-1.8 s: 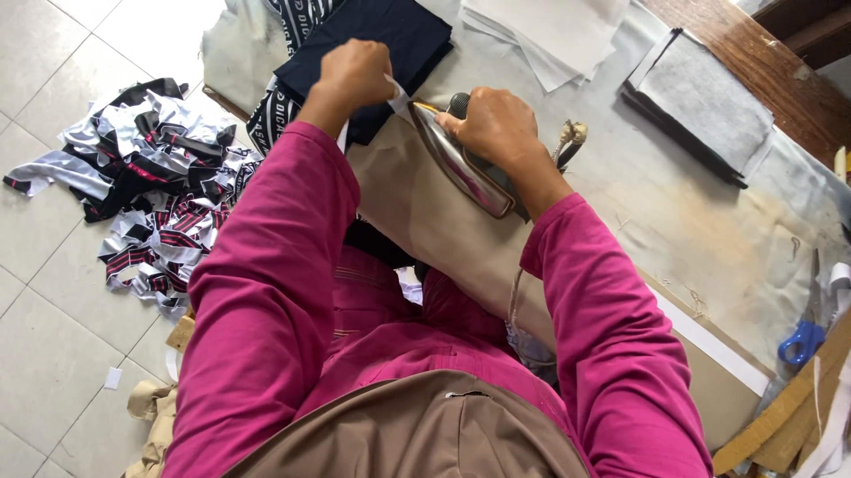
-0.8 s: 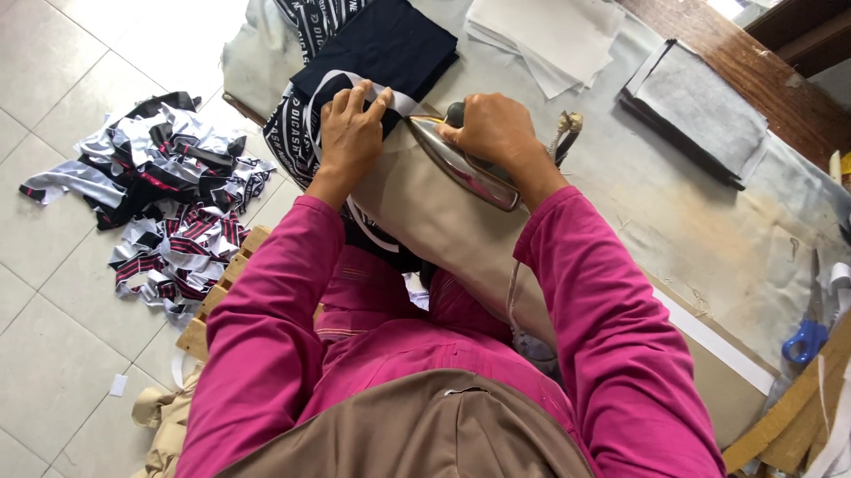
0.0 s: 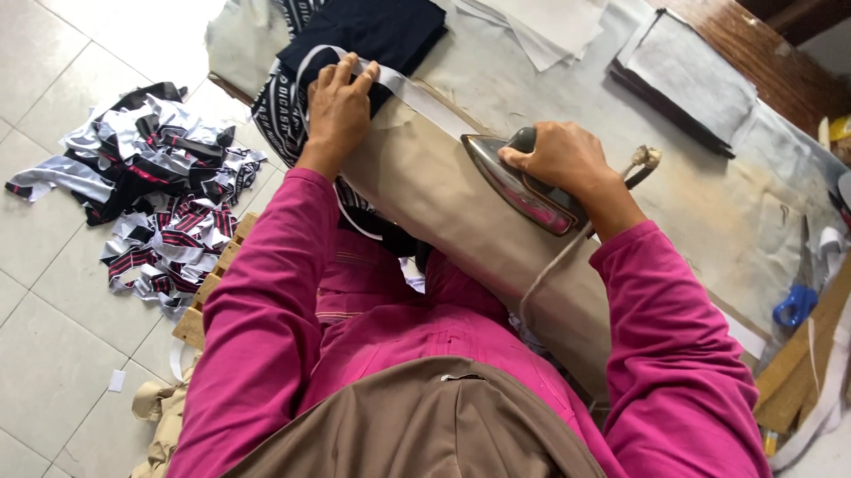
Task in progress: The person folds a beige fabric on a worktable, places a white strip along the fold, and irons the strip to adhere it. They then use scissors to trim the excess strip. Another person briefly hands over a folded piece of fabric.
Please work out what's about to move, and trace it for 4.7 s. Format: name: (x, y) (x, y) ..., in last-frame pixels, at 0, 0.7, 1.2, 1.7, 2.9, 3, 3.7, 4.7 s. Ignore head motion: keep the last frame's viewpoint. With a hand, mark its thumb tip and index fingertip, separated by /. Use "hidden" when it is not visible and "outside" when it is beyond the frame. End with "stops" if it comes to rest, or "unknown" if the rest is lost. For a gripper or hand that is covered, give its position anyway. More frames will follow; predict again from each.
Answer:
clothes iron with grey handle: (529, 183) (593, 228) (611, 233) (611, 233) (711, 318) (730, 332) (729, 336) (748, 453)
left hand: (363, 92)/(374, 64) (456, 146)/(460, 108) (454, 148)/(464, 115) (477, 155)/(472, 115) (482, 155)/(469, 116) (477, 155)/(466, 116) (476, 158)/(469, 118) (468, 155)/(464, 117)
right hand: (497, 152)/(525, 153) (573, 201)/(599, 202) outside (790, 396)/(813, 383) (719, 270)/(726, 294) (739, 286)/(748, 308) (738, 292)/(768, 325) (803, 421)/(807, 459)

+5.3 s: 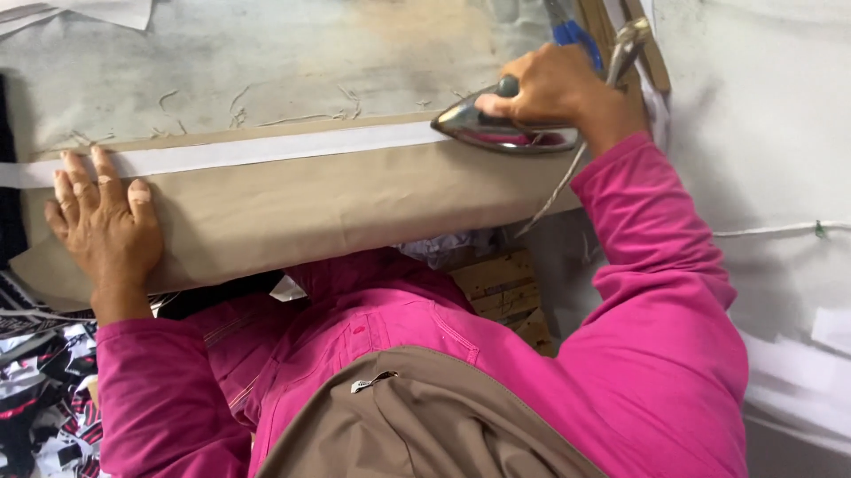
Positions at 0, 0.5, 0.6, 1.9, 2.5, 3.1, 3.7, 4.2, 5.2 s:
blue-handled scissors: (569, 32) (569, 32) (569, 32) hidden (209, 254) (167, 279) (36, 316) (24, 317) (12, 301)
long white strip: (279, 147) (279, 147) (279, 147) (215, 168) (173, 184) (186, 181) (192, 182) stops
left hand: (138, 185)/(94, 147) (140, 179)/(101, 142) (139, 181)/(98, 144) outside outside outside outside outside outside
right hand: (478, 107)/(518, 104) outside/(688, 8) (622, 11)/(613, 9) unknown

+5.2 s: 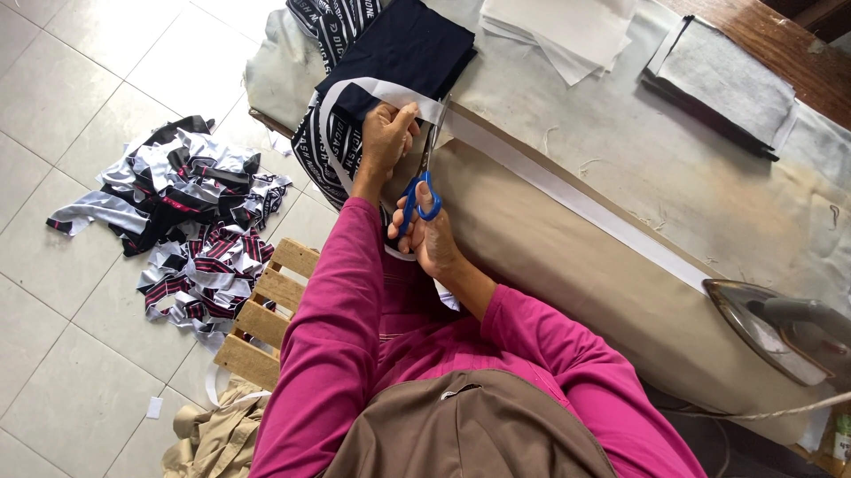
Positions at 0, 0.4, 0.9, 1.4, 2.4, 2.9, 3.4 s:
blue-handled scissors: (425, 173) (424, 173) (477, 193) (450, 260) hidden hidden outside
long white strip: (552, 183) (551, 181) (581, 206) stops
short white strip piece: hidden hidden (356, 105) (447, 296) hidden hidden outside
left hand: (416, 105)/(416, 117) (417, 105)/(418, 129) (425, 144)/(426, 150) (469, 340)/(453, 341) (441, 322)/(443, 326) (443, 314)/(444, 322) (452, 316)/(451, 327)
right hand: (424, 181)/(399, 202) (416, 184)/(402, 201) (464, 221)/(466, 220) (453, 299)/(457, 286) unknown

